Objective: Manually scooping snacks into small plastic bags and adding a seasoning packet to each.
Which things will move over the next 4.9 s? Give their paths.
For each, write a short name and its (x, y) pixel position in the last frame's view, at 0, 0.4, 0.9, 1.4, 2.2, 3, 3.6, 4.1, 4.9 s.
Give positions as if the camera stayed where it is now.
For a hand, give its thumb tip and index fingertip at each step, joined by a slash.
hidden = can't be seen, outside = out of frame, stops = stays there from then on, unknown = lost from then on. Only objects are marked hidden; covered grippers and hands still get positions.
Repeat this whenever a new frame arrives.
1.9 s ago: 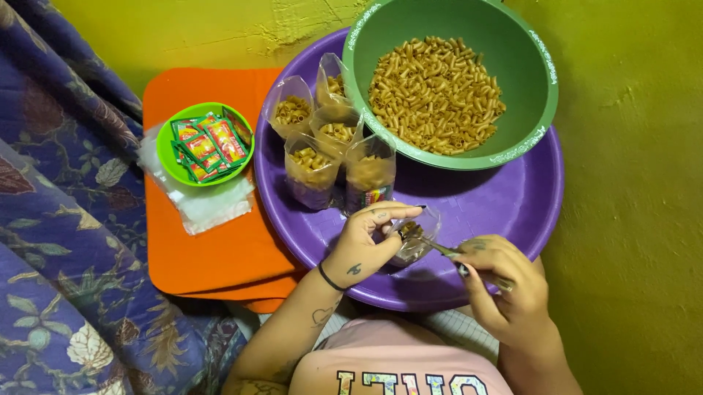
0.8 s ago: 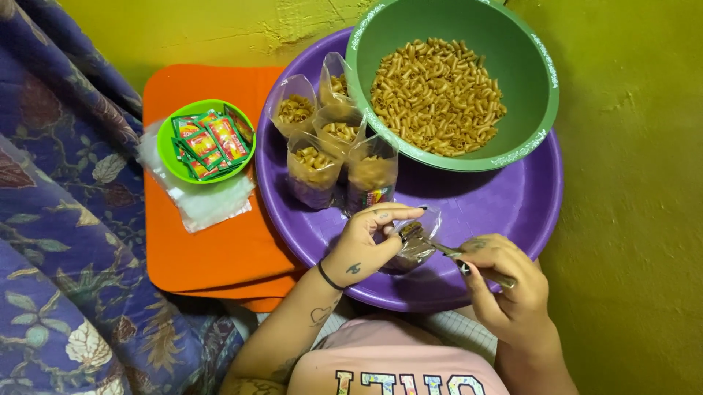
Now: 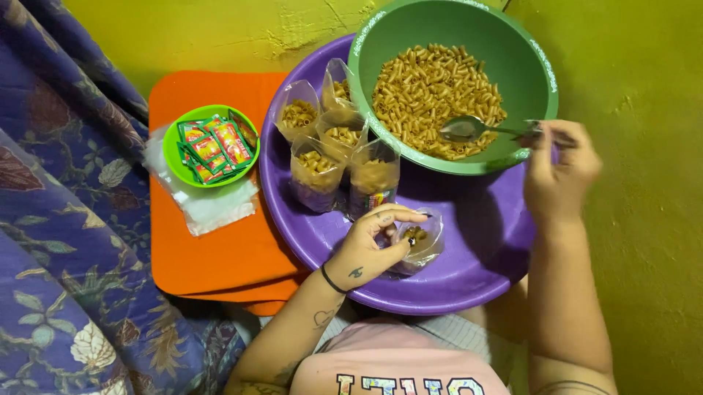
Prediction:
metal spoon: (505, 132) (486, 145) (497, 133) (500, 192) (459, 251) (444, 258) (444, 257) (449, 259) (453, 282)
small clear plastic snack bag: (417, 241) (418, 241) (417, 243) (414, 242) (417, 245) (419, 243) (418, 243) (417, 242) (419, 261)
left hand: (404, 246)/(423, 222) (416, 243)/(421, 223) (411, 246)/(415, 228) (397, 242)/(408, 214) (397, 246)/(419, 219) (399, 246)/(421, 216) (399, 247)/(423, 218) (400, 246)/(423, 217) (422, 248)/(429, 249)
right hand: (539, 127)/(537, 125) (511, 133)/(504, 139) (531, 116)/(532, 118) (539, 180)/(539, 177) (478, 267)/(477, 260) (457, 273)/(455, 265) (458, 266)/(456, 264) (461, 271)/(459, 267) (465, 293)/(458, 293)

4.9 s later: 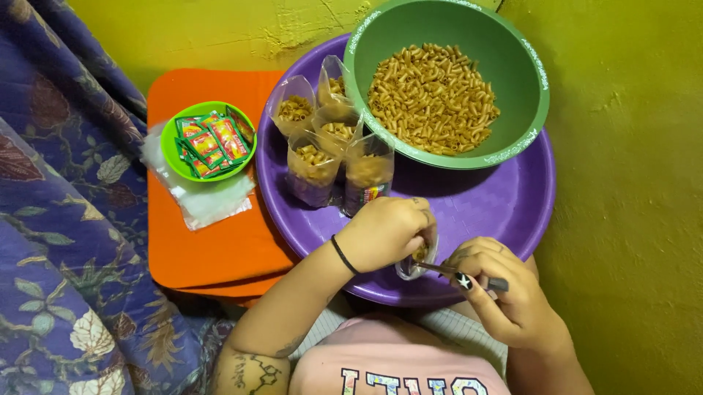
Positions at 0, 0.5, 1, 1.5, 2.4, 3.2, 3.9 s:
metal spoon: (449, 271) (465, 247) (474, 209) (475, 211) (462, 174) (452, 186) (454, 185)
small clear plastic snack bag: (416, 252) (427, 234) (434, 203) (430, 198) (425, 195) (415, 198) (415, 190)
left hand: (419, 240)/(425, 241) (418, 217)/(422, 211) (418, 197)/(415, 186) (409, 196)/(424, 187) (412, 194)/(426, 172) (388, 194)/(416, 177) (402, 207)/(402, 199)
right hand: (461, 281)/(455, 281) (482, 263)/(479, 259) (489, 215)/(485, 220) (495, 218)/(487, 225) (477, 169)/(473, 176) (462, 181)/(467, 186) (470, 179)/(470, 184)

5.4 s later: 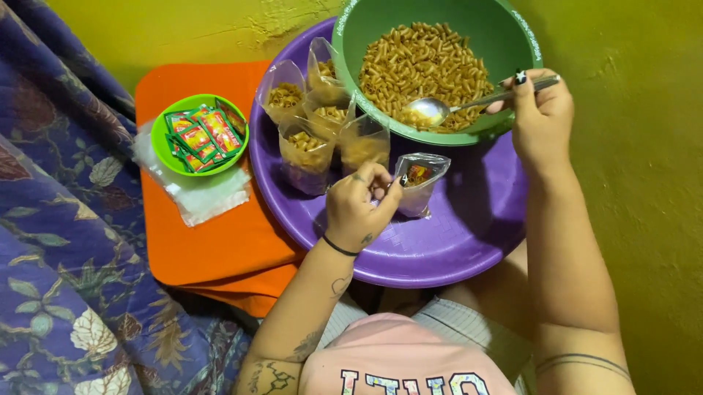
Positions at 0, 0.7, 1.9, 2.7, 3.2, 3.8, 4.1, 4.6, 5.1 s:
metal spoon: (481, 101) (494, 140) (450, 185) (449, 185) (448, 184) (443, 109) (452, 107) (491, 132) (452, 192)
left hand: (395, 181)/(388, 182) (396, 188)/(398, 191) (398, 178)/(401, 190) (398, 181)/(400, 191) (399, 180)/(400, 193) (414, 205)/(408, 167) (411, 203)/(413, 198) (395, 191)/(386, 162) (391, 186)/(393, 189)
right hand: (518, 78)/(515, 81) (528, 140)/(527, 132) (466, 183)/(466, 192) (461, 181)/(459, 191) (461, 179)/(462, 191) (473, 102)/(469, 94) (484, 87)/(483, 85) (534, 119)/(539, 113) (470, 202)/(458, 188)

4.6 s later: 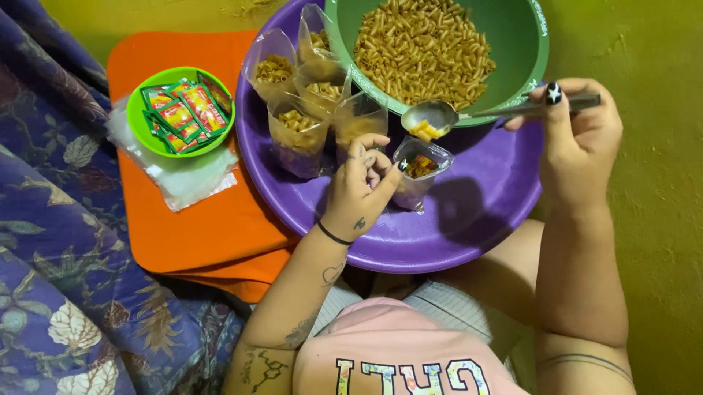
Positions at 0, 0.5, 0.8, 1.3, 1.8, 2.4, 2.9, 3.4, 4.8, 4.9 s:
metal spoon: (499, 111) (458, 175) (443, 169) (450, 167) (451, 171) (449, 163) (448, 171) (461, 169) (459, 173) (450, 177)
left hand: (396, 174)/(387, 143) (392, 169)/(394, 171) (393, 163)/(396, 176) (393, 164)/(396, 175) (392, 165)/(396, 174) (393, 167)/(396, 176) (393, 167)/(396, 176) (391, 166)/(395, 176) (398, 177)/(396, 186) (408, 187)/(389, 180)
right hand: (546, 97)/(552, 90) (476, 185)/(464, 170) (455, 170)/(452, 173) (465, 173)/(464, 179) (469, 174)/(466, 179) (468, 164)/(462, 171) (462, 171)/(459, 178) (486, 170)/(479, 179) (474, 168)/(471, 180) (466, 176)/(464, 187)

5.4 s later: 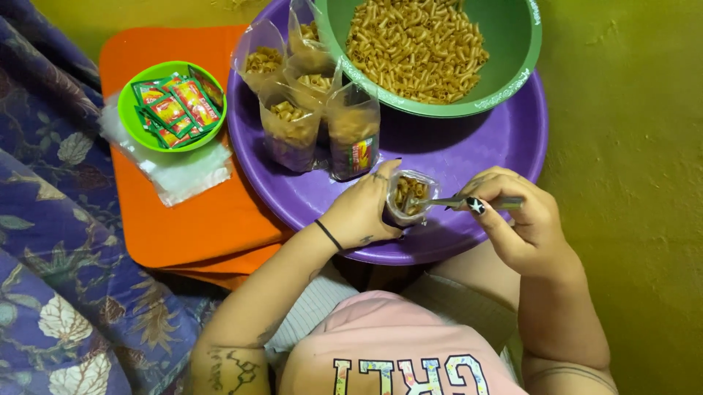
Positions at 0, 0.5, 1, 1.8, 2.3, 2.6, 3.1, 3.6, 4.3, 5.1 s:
metal spoon: (455, 202) (458, 179) (456, 183) (455, 173) (434, 191) (433, 191) (443, 180) (441, 179) (449, 88) (491, 85)
small clear plastic snack bag: (410, 197) (407, 188) (406, 186) (402, 170) (404, 179) (407, 179) (404, 173) (404, 169) (400, 171) (400, 165)
left hand: (401, 233)/(401, 162) (406, 212)/(406, 169) (406, 201)/(399, 166) (407, 206)/(393, 163) (409, 215)/(404, 164) (404, 217)/(398, 162) (406, 202)/(401, 161) (406, 201)/(400, 161) (389, 206)/(388, 160) (398, 200)/(395, 158)
right hand: (472, 199)/(471, 211) (476, 181)/(471, 188) (471, 178)/(469, 187) (478, 175)/(474, 183) (444, 188)/(444, 194) (443, 187)/(443, 193) (460, 182)/(457, 186) (455, 181)/(455, 182) (475, 82)/(470, 78) (543, 69)/(537, 66)

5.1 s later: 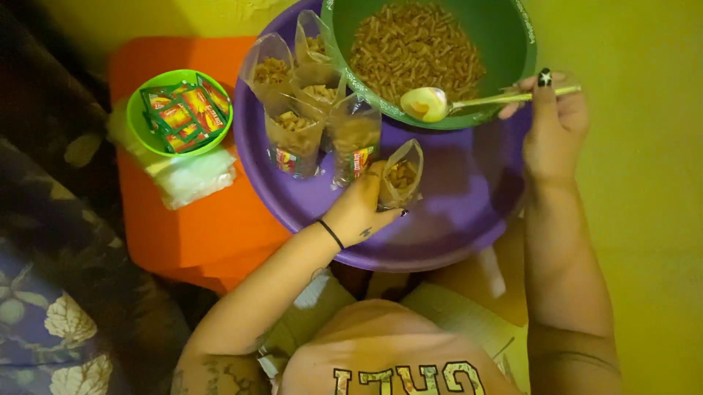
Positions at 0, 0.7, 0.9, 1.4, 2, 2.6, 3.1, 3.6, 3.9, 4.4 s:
metal spoon: (490, 100) (457, 86) (440, 102) (466, 92) (478, 147) (450, 195) (442, 193) (444, 195) (443, 185) (441, 193)
left hand: (398, 212)/(394, 170) (406, 214)/(392, 170) (409, 215)/(396, 171) (400, 210)/(397, 178) (405, 209)/(400, 175) (403, 221)/(394, 173) (399, 210)/(396, 176) (400, 211)/(397, 174) (402, 212)/(395, 179) (401, 229)/(402, 175)
right hand: (541, 85)/(534, 83) (475, 89)/(469, 82) (464, 93)/(462, 91) (511, 76)/(503, 74) (529, 147)/(522, 142) (471, 201)/(462, 195) (471, 216)/(457, 204) (466, 207)/(460, 197) (467, 196)/(461, 190) (455, 201)/(450, 194)

